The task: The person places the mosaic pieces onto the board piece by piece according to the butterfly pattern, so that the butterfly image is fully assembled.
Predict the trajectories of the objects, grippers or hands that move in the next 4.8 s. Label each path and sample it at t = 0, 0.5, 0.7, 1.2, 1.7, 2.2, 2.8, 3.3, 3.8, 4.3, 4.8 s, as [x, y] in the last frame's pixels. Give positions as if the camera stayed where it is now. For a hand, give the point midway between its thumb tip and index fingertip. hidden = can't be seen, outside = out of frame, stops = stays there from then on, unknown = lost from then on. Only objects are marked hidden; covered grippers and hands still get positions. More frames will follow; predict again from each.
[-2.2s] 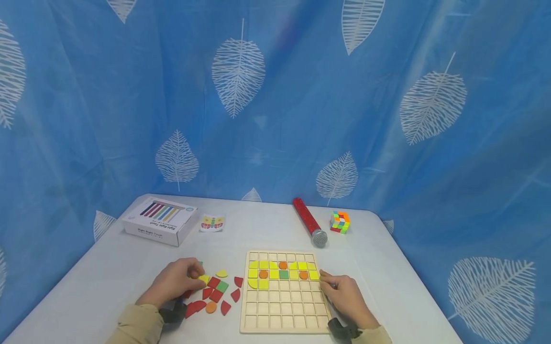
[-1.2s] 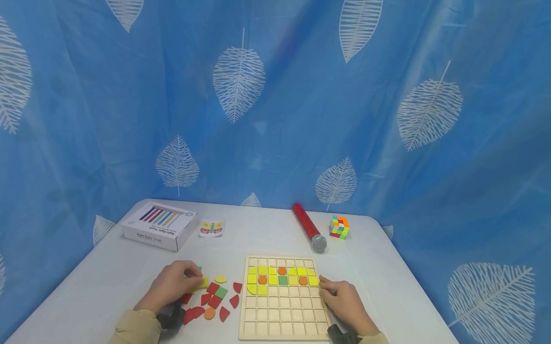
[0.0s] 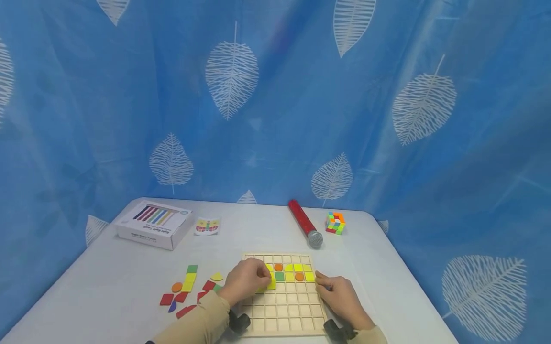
green square tile: [192, 269] [192, 269] [192, 269] [194, 268] [201, 266] [249, 275] [280, 285] stops
left hand: [271, 283] [269, 285] [269, 286] [195, 272] [197, 270] [246, 274] [273, 285] [277, 288] [255, 278] [185, 275] [191, 283]

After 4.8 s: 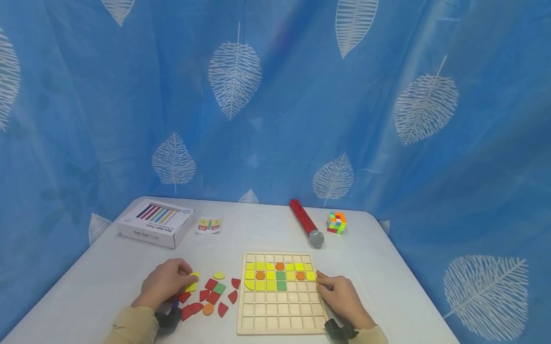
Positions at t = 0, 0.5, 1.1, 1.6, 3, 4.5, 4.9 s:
yellow square tile: [195, 276] [195, 276] [226, 270] [291, 284] stops
yellow square tile: [190, 287] [190, 287] [190, 287] [190, 287] [192, 287] [203, 274] [249, 272]
left hand: [193, 281] [194, 280] [226, 271] [290, 283] [193, 284] [204, 274] [245, 270]

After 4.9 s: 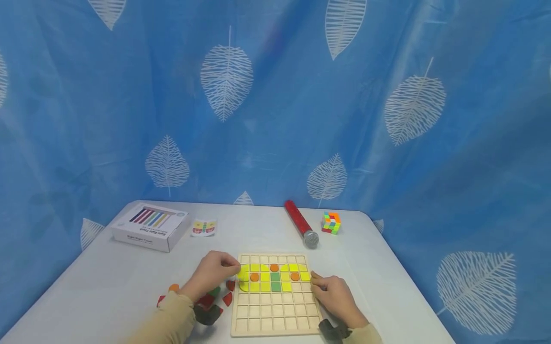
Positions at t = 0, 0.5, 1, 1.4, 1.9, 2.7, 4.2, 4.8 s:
yellow square tile: [244, 273] [292, 281] [297, 285] stops
yellow quarter-circle tile: [214, 278] [214, 278] [214, 278] [214, 278] [215, 278] [220, 275] [306, 287] [308, 287]
left hand: [240, 272] [291, 280] [297, 284] [296, 284] [216, 277] [219, 275] [305, 286] [308, 289]

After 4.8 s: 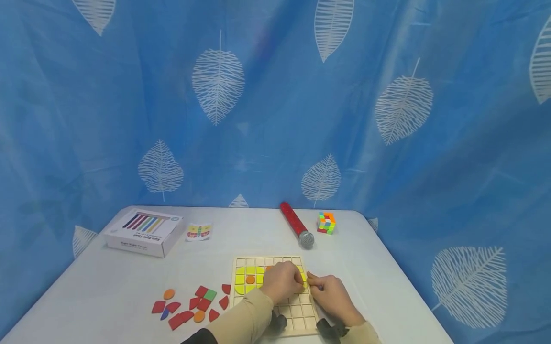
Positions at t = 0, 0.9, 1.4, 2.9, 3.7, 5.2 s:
red quarter-circle tile: [173, 307] [173, 307] [173, 307] [177, 305] [208, 288] [240, 301]
orange round tile: [169, 294] [169, 294] [169, 294] [175, 285] hidden [175, 285]
red square tile: [158, 307] [158, 307] [158, 307] [164, 295] hidden [164, 293]
left hand: [303, 290] [183, 269] [169, 294] [179, 306] [208, 293] [242, 304]

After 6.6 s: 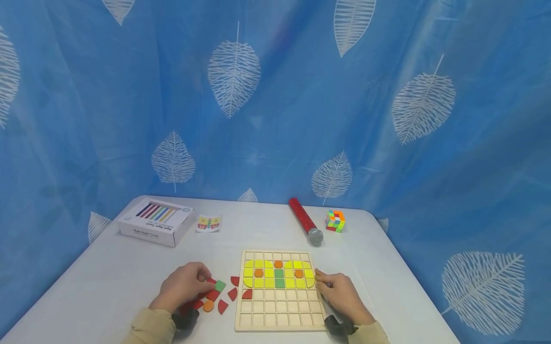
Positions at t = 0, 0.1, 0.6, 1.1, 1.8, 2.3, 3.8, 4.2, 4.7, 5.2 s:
red square tile: [212, 282] [212, 281] [222, 273] [257, 287] [258, 294] stops
red square tile: [213, 295] [213, 295] [213, 295] hidden hidden hidden [210, 284] [211, 282] [239, 282] [268, 292]
left hand: [212, 287] [212, 287] [224, 273] [260, 287] [261, 295] [237, 278] [210, 289] [209, 286] [237, 283] [268, 292]

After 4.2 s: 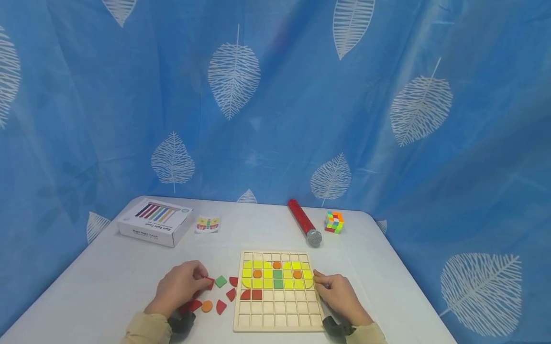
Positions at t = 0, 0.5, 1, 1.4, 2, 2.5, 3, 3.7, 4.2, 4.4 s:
red square tile: [209, 283] [238, 283] [267, 293] [269, 295] [268, 295] [268, 295] [268, 295] [268, 295] hidden hidden
green square tile: [220, 281] [220, 281] [220, 281] [220, 281] [222, 280] [222, 282] [223, 277] [265, 284] [280, 294] [280, 294]
left hand: [208, 286] [236, 283] [266, 293] [268, 295] [221, 283] [219, 288] [221, 278] [263, 282] [277, 292] [278, 293]

